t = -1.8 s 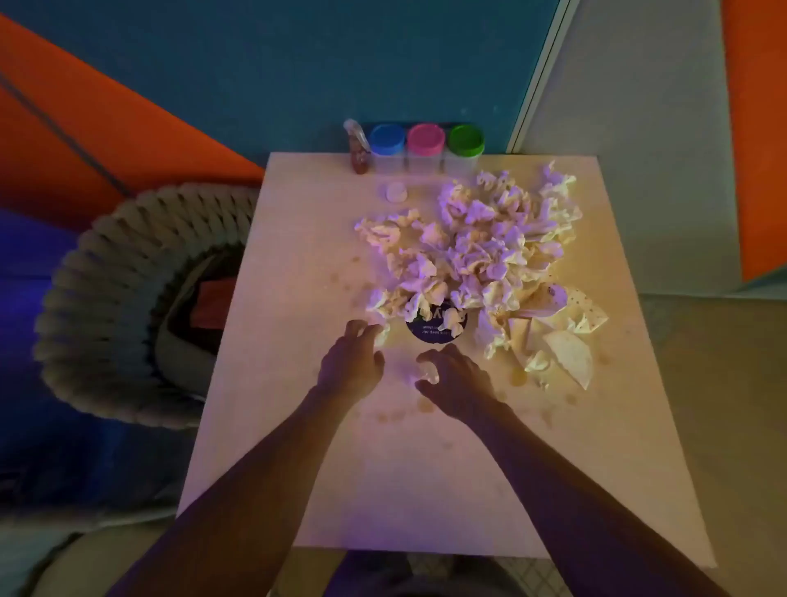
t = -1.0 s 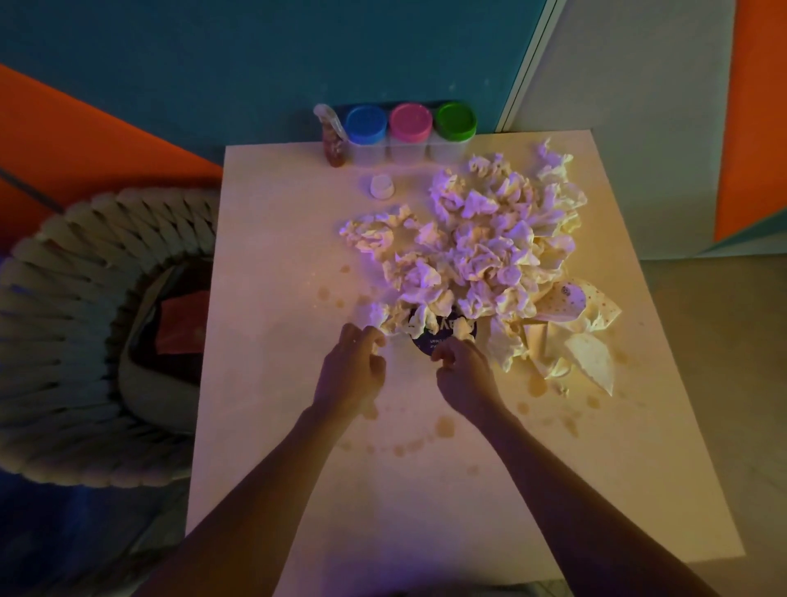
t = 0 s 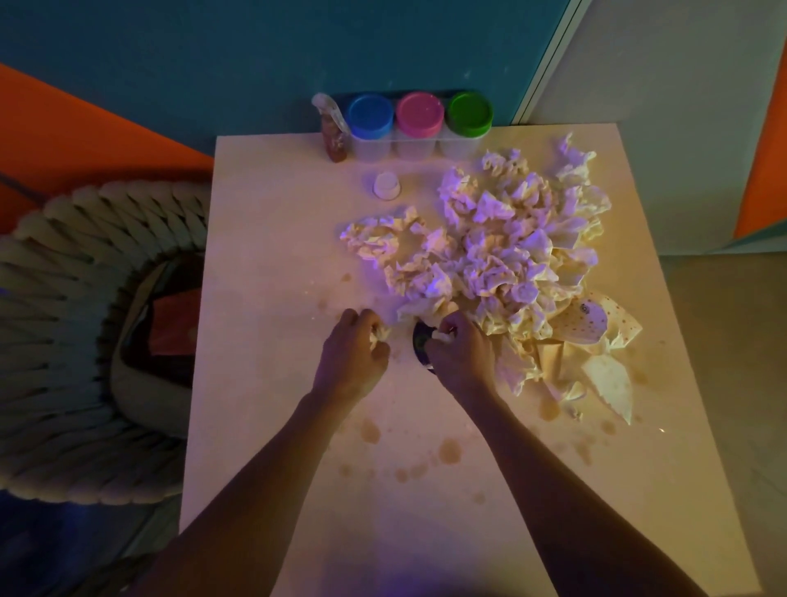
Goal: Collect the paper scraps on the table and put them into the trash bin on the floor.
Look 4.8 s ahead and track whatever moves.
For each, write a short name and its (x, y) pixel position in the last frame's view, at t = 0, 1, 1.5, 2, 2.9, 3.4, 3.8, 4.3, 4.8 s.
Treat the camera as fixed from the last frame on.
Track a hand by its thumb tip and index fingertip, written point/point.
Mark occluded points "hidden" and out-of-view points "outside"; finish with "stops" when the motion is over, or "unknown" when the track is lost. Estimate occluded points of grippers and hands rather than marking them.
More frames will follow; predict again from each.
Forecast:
crumpled white paper scraps: (379, 332) (389, 300) (369, 331) (360, 347) (417, 287) (396, 302) (387, 277) (415, 265) (410, 282)
crumpled white paper scraps: (443, 335) (447, 314) (462, 325) (425, 327) (443, 308) (427, 300) (422, 308) (427, 317) (451, 329)
left hand: (377, 346)/(375, 333) (386, 305)/(378, 301) (381, 332)/(358, 344) (371, 341)/(354, 367) (412, 289)/(421, 265) (397, 312)/(388, 303) (389, 280)/(390, 274) (409, 272)/(410, 257) (402, 290)/(400, 276)
right hand: (435, 341)/(439, 336) (439, 321)/(452, 305) (452, 336)/(453, 323) (421, 338)/(415, 306) (432, 320)/(439, 295) (424, 311)/(427, 278) (406, 320)/(423, 303) (424, 328)/(425, 315) (437, 340)/(436, 338)

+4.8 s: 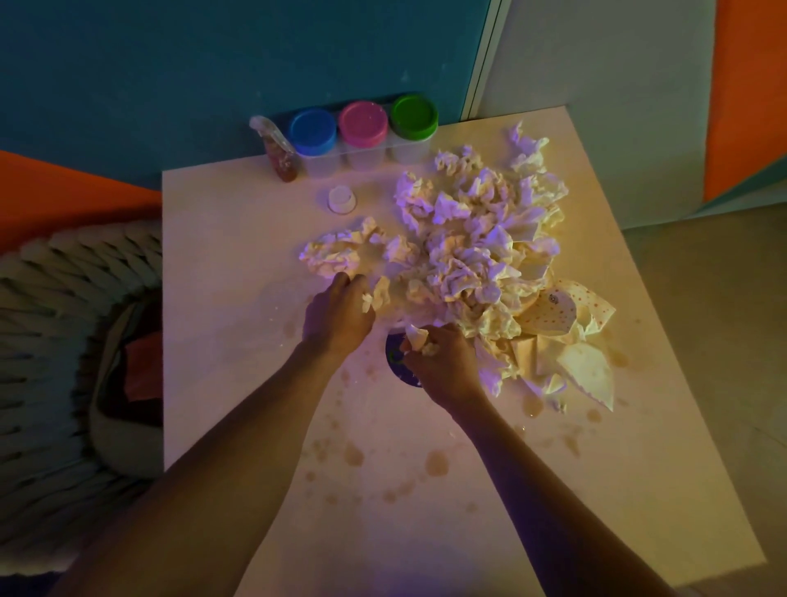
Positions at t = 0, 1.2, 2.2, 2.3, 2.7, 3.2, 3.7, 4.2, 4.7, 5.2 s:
crumpled white paper scraps: (374, 295) (384, 372) (548, 438) (563, 441) (679, 446) (738, 420) outside outside (763, 287) (715, 236)
crumpled white paper scraps: (419, 340) (500, 409) (667, 463) (673, 464) (717, 458) (776, 445) outside outside outside (784, 255)
left hand: (367, 305)/(363, 290) (389, 380)/(381, 372) (576, 439)/(560, 441) (592, 441)/(575, 444) (716, 441)/(696, 448) (785, 420)/(746, 417) outside outside (782, 290)/(776, 286) (731, 237)/(728, 232)
right hand: (405, 353)/(406, 351) (471, 408)/(492, 424) (694, 407)/(681, 467) (693, 418)/(688, 461) (743, 430)/(726, 431) outside outside outside outside outside

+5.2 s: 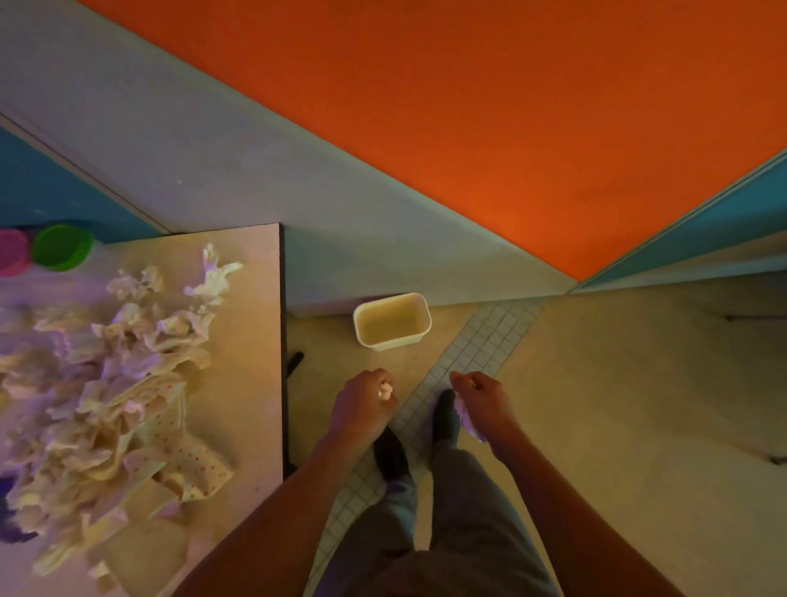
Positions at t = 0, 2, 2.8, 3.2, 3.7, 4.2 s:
crumpled white paper scraps: (385, 390) (390, 334) stops
crumpled white paper scraps: (466, 416) (402, 328) stops
left hand: (394, 395)/(395, 389) (397, 337)/(391, 321) (385, 316)/(372, 295) (313, 305)/(293, 278) (199, 341)/(174, 319) (204, 336)/(178, 308)
right hand: (456, 372)/(457, 396) (401, 317)/(404, 318) (391, 298)/(386, 294) (320, 270)/(312, 262) (227, 278)/(215, 272) (205, 286)/(191, 275)

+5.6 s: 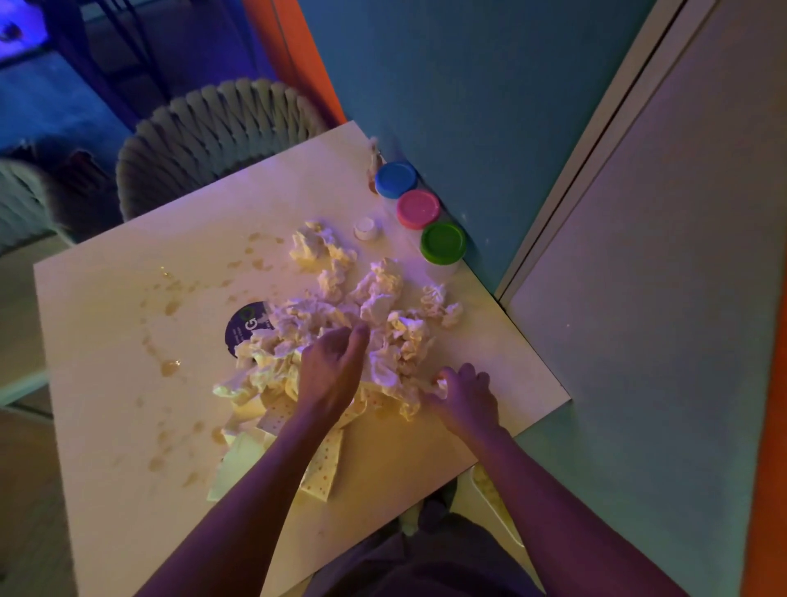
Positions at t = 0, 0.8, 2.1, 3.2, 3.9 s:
wad of white tissue scraps: (439, 385) (445, 351) (416, 327) (459, 339) (491, 345)
handful of crumpled paper scraps: (348, 338) (404, 393) (356, 349) (392, 348) (442, 380)
left hand: (358, 325)/(353, 362) (406, 400)/(412, 400) (361, 356)/(351, 361) (398, 356)/(402, 345) (445, 399)/(449, 370)
right hand: (422, 393)/(441, 379) (446, 359)/(435, 333) (407, 326)/(415, 320) (455, 345)/(460, 332) (496, 345)/(504, 334)

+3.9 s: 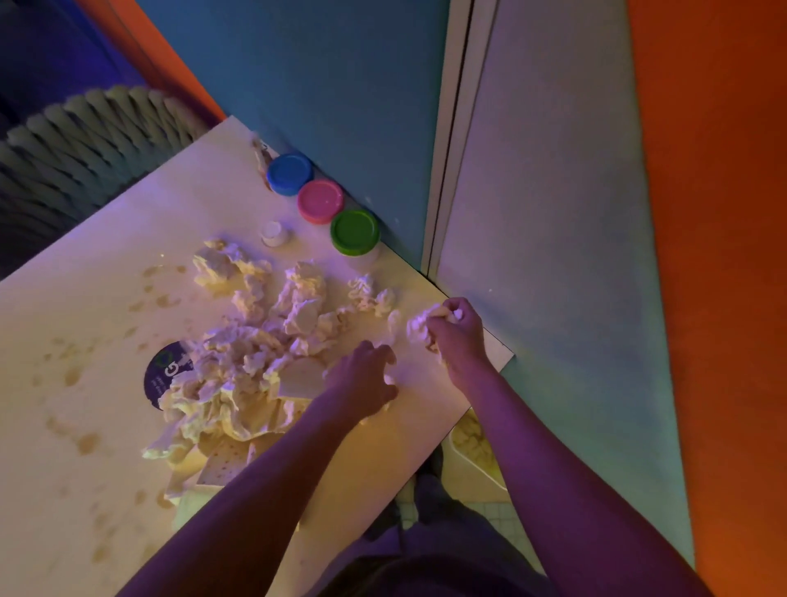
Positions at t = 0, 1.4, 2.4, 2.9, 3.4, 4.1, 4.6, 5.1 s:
wad of white tissue scraps: (429, 324) (400, 332) (378, 386) (369, 408) (446, 455) outside outside (560, 559)
handful of crumpled paper scraps: (387, 373) (375, 300) (285, 338) (288, 370) (355, 402) (529, 544) (539, 578) (498, 498)
left hand: (394, 391)/(392, 360) (377, 308)/(376, 292) (295, 350)/(301, 333) (316, 391)/(308, 370) (370, 421)/(377, 399) (544, 568)/(557, 545) (564, 596)/(561, 580) (514, 479)/(504, 496)
right hand: (430, 326)/(435, 312) (397, 347)/(385, 330) (391, 355)/(395, 360) (398, 373)/(402, 370) (438, 409)/(453, 413) (596, 593)/(612, 580) outside (558, 496)/(535, 513)

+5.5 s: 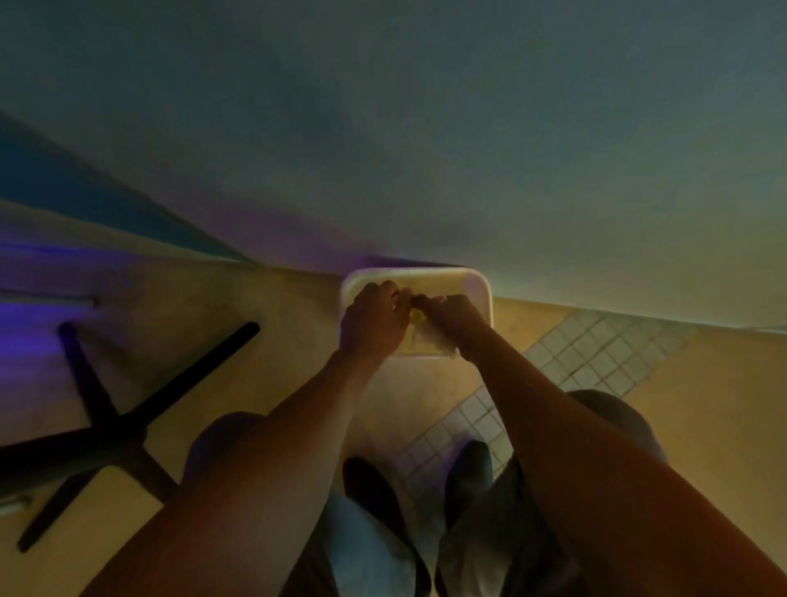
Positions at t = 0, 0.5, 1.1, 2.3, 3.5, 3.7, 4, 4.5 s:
wad of white tissue scraps: (437, 314) (419, 321) (401, 328) (401, 328) hidden hidden hidden hidden
handful of crumpled paper scraps: (397, 304) (404, 319) (392, 321) (392, 321) hidden hidden hidden hidden
left hand: (405, 291)/(395, 303) (404, 302)/(398, 298) (404, 331)/(398, 300) unknown

